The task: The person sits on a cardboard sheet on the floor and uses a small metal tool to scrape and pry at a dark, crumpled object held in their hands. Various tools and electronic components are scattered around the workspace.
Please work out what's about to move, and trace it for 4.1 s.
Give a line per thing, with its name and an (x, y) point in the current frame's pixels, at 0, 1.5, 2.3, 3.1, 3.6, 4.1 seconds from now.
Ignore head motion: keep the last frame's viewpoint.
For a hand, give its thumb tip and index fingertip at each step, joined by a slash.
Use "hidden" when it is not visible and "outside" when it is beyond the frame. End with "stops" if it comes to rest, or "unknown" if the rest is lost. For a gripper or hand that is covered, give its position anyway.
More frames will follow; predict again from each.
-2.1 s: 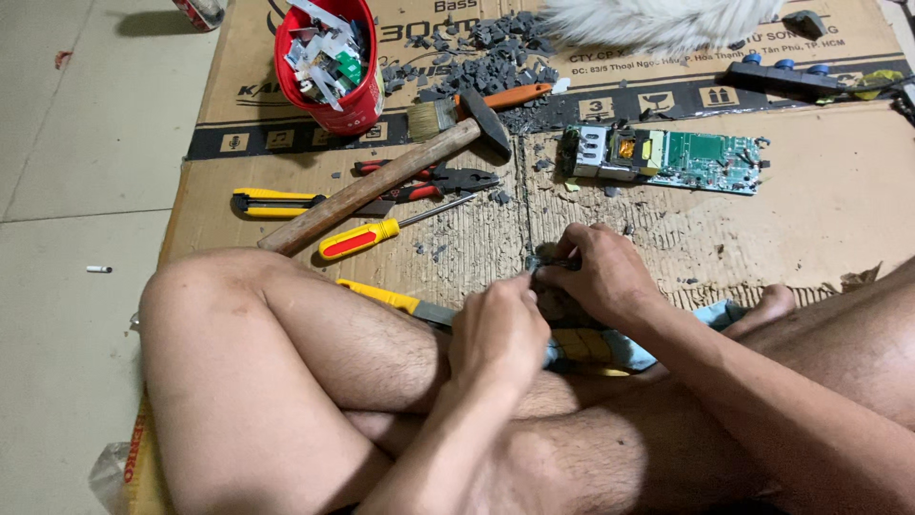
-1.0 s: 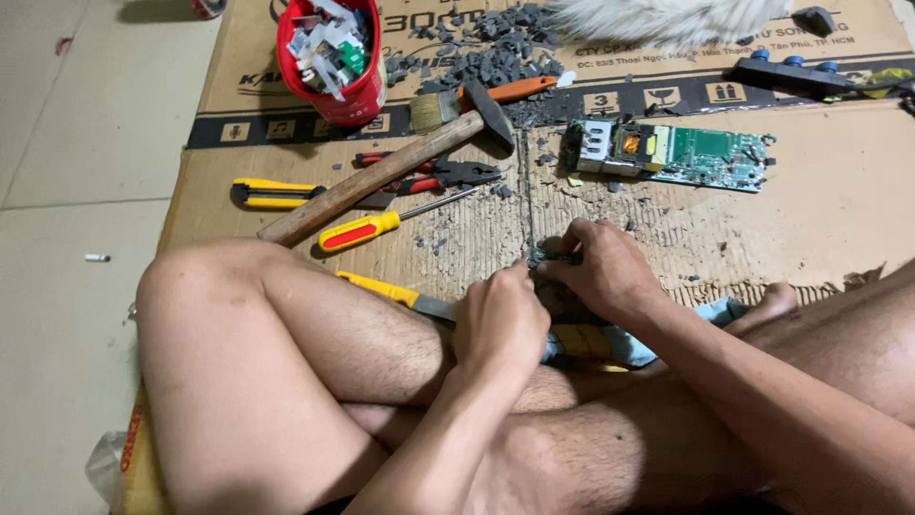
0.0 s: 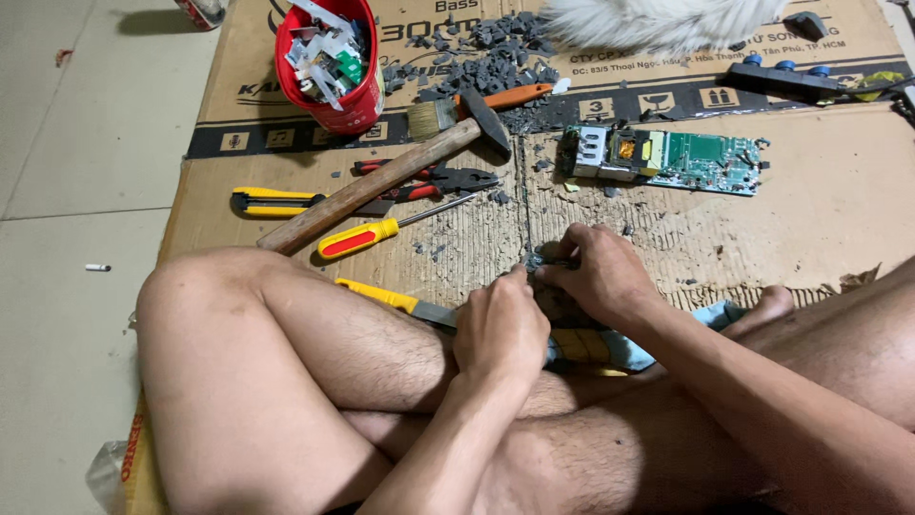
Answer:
left hand: (520, 293)/(522, 275) (524, 296)/(528, 280) (537, 305)/(537, 285) (517, 299)/(531, 294) (523, 298)/(538, 289) (531, 306)/(532, 287)
right hand: (540, 275)/(561, 259) (540, 273)/(561, 260) (542, 280)/(554, 279) stops

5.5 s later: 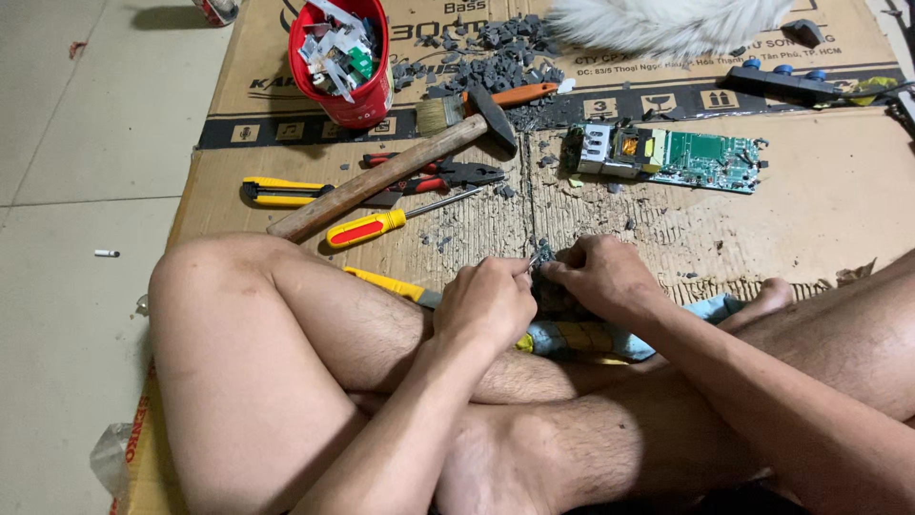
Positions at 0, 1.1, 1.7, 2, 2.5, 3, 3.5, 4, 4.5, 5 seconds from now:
amber-handled flat screwdriver: (530, 266) (476, 221) stops
yellow-handled knife: (415, 293) (415, 293) (366, 276) (396, 246) (397, 257) (399, 262) (398, 265) (398, 261) (395, 257) (395, 250)
left hand: (520, 282)/(533, 268) (448, 259)/(456, 246) (456, 251)/(482, 225) (510, 251)/(499, 251) (513, 244)/(491, 247) (514, 250)/(493, 253) (514, 252)/(493, 263) (513, 243)/(494, 251) (518, 250)/(499, 258) (520, 246)/(497, 257)
right hand: (539, 269)/(564, 275) (555, 267)/(568, 254) (564, 256)/(567, 256) (561, 261)/(565, 261) (557, 257)/(564, 261) (556, 256)/(564, 262) (556, 260)/(565, 265) (553, 260)/(561, 266) (553, 261)/(558, 262) (558, 278)/(560, 250)

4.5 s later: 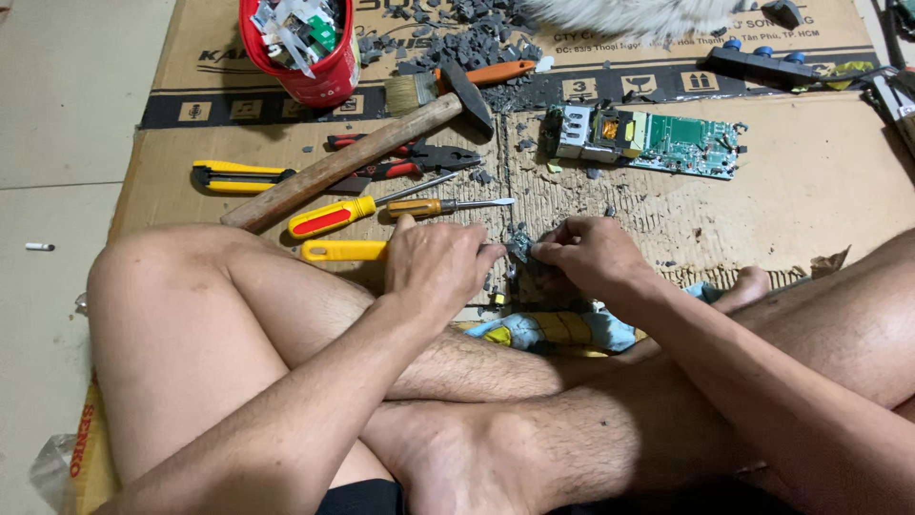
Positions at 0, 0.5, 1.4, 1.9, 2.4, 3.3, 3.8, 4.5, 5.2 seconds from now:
yellow-handled knife: (366, 250) (365, 242) (369, 243) (368, 250) (374, 248) (372, 249) (374, 249) (375, 235) (380, 237)
right hand: (533, 252)/(538, 253) (538, 270)/(540, 241) (542, 257)/(534, 233) (540, 256)/(535, 231) (543, 253)/(535, 230) (541, 254)/(534, 230) (540, 255)/(534, 231) (539, 255)/(531, 230) (544, 261)/(532, 237)

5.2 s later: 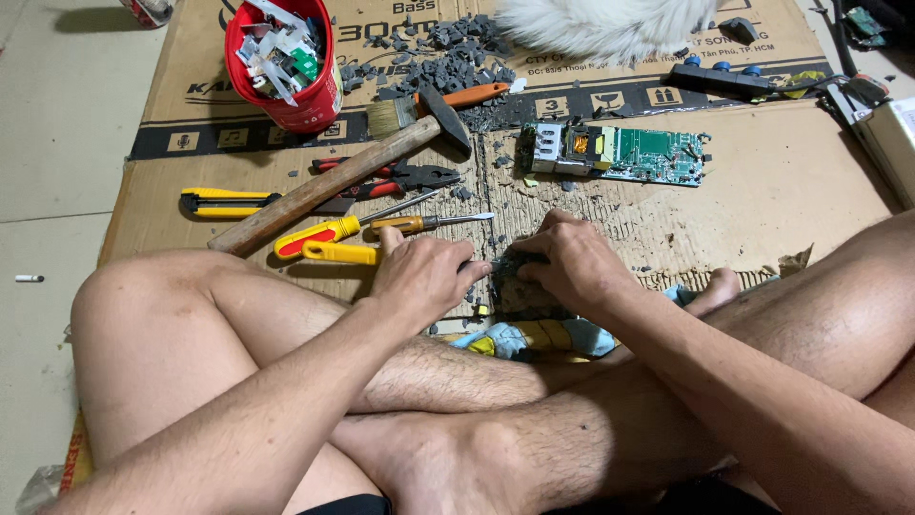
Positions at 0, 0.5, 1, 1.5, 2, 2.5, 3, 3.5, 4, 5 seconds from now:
small dark gray coated circuit piece: (515, 263) (514, 261) (515, 263) (515, 254) (516, 258) (508, 268) (501, 265) (503, 264) (511, 248) (506, 237)
left hand: (484, 259)/(464, 272) (484, 262)/(466, 263) (481, 264)/(463, 264) (485, 247)/(466, 259) (484, 257)/(465, 263) (486, 256)/(466, 259) (482, 255)/(461, 261) (487, 254)/(465, 261) (488, 254)/(466, 259) (486, 239)/(471, 250)
right hand: (524, 272)/(512, 248) (521, 267)/(512, 242) (521, 270)/(512, 244) (522, 268)/(521, 245) (524, 270)/(520, 245) (523, 261)/(530, 289) (508, 267)/(509, 293) (509, 274)/(510, 298) (528, 250)/(530, 262) (521, 246)/(527, 245)

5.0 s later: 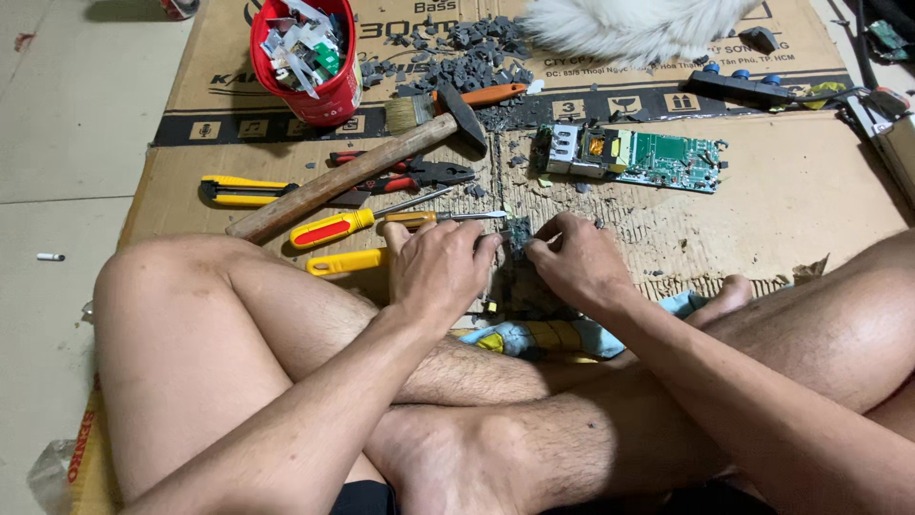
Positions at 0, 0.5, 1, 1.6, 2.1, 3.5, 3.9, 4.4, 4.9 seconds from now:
small dark gray coated circuit piece: (518, 236) (515, 236) (512, 236) (507, 240) (505, 242) (505, 252) stops
left hand: (499, 236)/(483, 246) (493, 239)/(476, 247) (493, 243)/(476, 254) (489, 240)/(476, 263) (496, 248)/(476, 261) (494, 258)/(477, 263) (497, 249)/(477, 256) (502, 247)/(475, 258) (493, 254)/(475, 257)
right hand: (533, 246)/(538, 245) (519, 258)/(530, 240) stops

